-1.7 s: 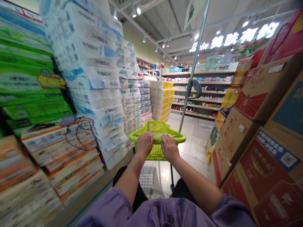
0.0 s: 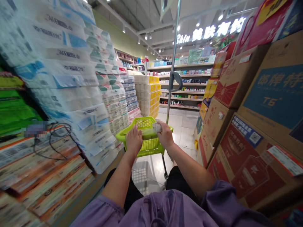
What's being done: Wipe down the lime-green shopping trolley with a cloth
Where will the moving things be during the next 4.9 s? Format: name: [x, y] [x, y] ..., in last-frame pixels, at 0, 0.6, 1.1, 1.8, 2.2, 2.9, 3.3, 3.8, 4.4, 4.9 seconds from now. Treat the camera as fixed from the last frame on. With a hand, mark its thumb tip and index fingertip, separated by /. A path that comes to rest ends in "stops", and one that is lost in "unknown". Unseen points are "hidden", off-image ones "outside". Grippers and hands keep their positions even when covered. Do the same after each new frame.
small whitish cloth: [157, 127] [147, 132] [155, 131] [152, 133] [164, 130] [151, 138] [151, 138] [152, 138] [153, 142] [154, 135]
left hand: [142, 131]/[140, 125] [142, 135]/[141, 130] [142, 134]/[142, 130] [143, 134]/[142, 130] [144, 135]/[143, 130] [148, 138]/[150, 133] [144, 137]/[145, 134] [144, 137]/[145, 134] [142, 136]/[142, 129] [139, 135]/[138, 130]
right hand: [158, 133]/[155, 123] [149, 140]/[145, 132] [156, 135]/[153, 130] [153, 135]/[152, 129] [165, 130]/[165, 131] [156, 140]/[152, 136] [154, 141]/[150, 136] [154, 141]/[150, 137] [154, 141]/[151, 136] [147, 138]/[148, 130]

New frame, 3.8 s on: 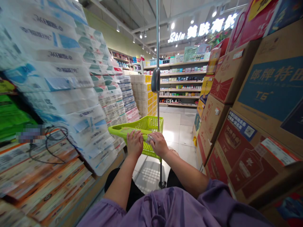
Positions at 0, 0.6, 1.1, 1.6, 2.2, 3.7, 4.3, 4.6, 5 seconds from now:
small whitish cloth: [150, 138] [151, 141] [152, 135] [153, 128] [151, 129] [151, 115] [138, 141] [147, 136] [145, 136]
left hand: [142, 137]/[143, 135] [140, 136]/[140, 129] [137, 135]/[136, 131] [140, 134]/[139, 134] [136, 138]/[136, 142] [133, 142]/[135, 143] [134, 142]/[136, 141] [134, 142]/[136, 141] [136, 144]/[137, 138]
right hand: [152, 140]/[148, 137] [152, 140]/[149, 136] [145, 138]/[146, 130] [143, 139]/[142, 132] [144, 138]/[142, 132] [148, 117]/[148, 114] [139, 144]/[137, 137] [146, 139]/[144, 132] [144, 142]/[140, 136]

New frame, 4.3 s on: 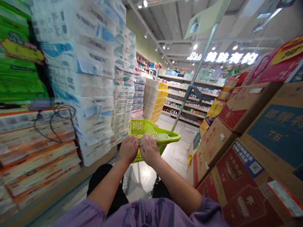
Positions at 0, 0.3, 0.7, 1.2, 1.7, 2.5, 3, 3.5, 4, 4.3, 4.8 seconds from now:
small whitish cloth: [142, 143] [151, 139] [149, 139] [138, 146] [149, 141] [162, 134] [153, 139] [151, 143] [155, 144] [157, 140] [146, 144]
left hand: [137, 142]/[139, 142] [137, 142]/[139, 141] [138, 144]/[140, 139] [135, 148]/[134, 137] [134, 149]/[136, 137] [132, 144]/[134, 135] [144, 140]/[146, 134] [137, 138]/[139, 133] [147, 143]/[148, 141] [145, 141]/[146, 141] [142, 143]/[143, 142]
right hand: [142, 145]/[142, 138] [149, 143]/[149, 135] [147, 145]/[144, 138] [138, 144]/[136, 138] [139, 145]/[137, 141] [163, 134]/[162, 132] [152, 143]/[151, 138] [152, 145]/[152, 144] [157, 146]/[153, 142] [160, 146]/[155, 139] [148, 148]/[144, 142]

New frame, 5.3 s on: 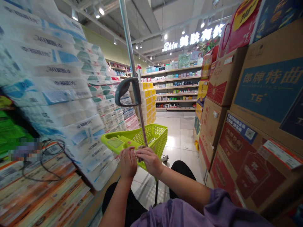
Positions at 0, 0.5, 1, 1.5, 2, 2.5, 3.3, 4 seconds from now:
lime-green shopping trolley: [143, 144] [144, 143] [145, 144] [147, 144] [153, 144] [157, 147] [156, 149] [149, 151]
small whitish cloth: [137, 154] [136, 152] [146, 145] [144, 147] [148, 146] [146, 147] [151, 149] [132, 162]
left hand: [131, 151]/[134, 148] [133, 153]/[133, 152] [136, 151]/[134, 150] [135, 151]/[135, 149] [131, 152]/[132, 145] [129, 153]/[130, 144] [129, 151]/[131, 144] [122, 155]/[123, 145]
right hand: [143, 156]/[136, 153] [140, 155]/[134, 153] [147, 145]/[143, 145] [145, 147]/[141, 148] [151, 150]/[145, 144] [150, 152]/[144, 146] [152, 150]/[147, 146] [141, 163]/[133, 165]

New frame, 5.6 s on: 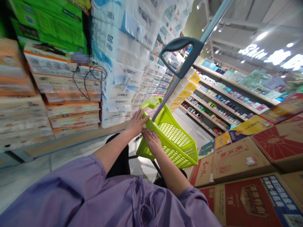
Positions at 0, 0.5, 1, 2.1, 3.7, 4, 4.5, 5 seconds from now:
small whitish cloth: [143, 131] [143, 129] [144, 128] [142, 132] [139, 141] [143, 130] [153, 123] [152, 122]
right hand: [148, 140]/[142, 134] [147, 139]/[141, 135] [145, 137]/[141, 135] [144, 143]/[141, 138] [140, 146]/[137, 144] [145, 139]/[142, 135] [152, 133]/[150, 125] [151, 130]/[152, 122]

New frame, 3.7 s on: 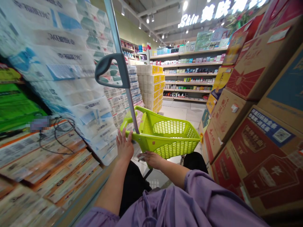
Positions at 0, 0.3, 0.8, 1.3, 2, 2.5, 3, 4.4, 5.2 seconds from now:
small whitish cloth: [142, 156] [138, 146] [140, 135] [139, 135] [136, 133] [143, 135] [153, 136] [153, 138] [156, 140]
left hand: [128, 142]/[132, 131] [129, 142]/[131, 131] [129, 142]/[132, 131] [129, 142]/[132, 131] [130, 141]/[131, 131] [130, 142]/[131, 131] [140, 145]/[145, 134] [144, 142]/[147, 132] [143, 143]/[147, 132]
right hand: [146, 160]/[142, 160] [145, 152]/[140, 151] [145, 144]/[139, 138] [143, 142]/[139, 134] [140, 145]/[134, 139] [145, 143]/[141, 134] [155, 141]/[152, 134] [155, 148]/[150, 145] unknown

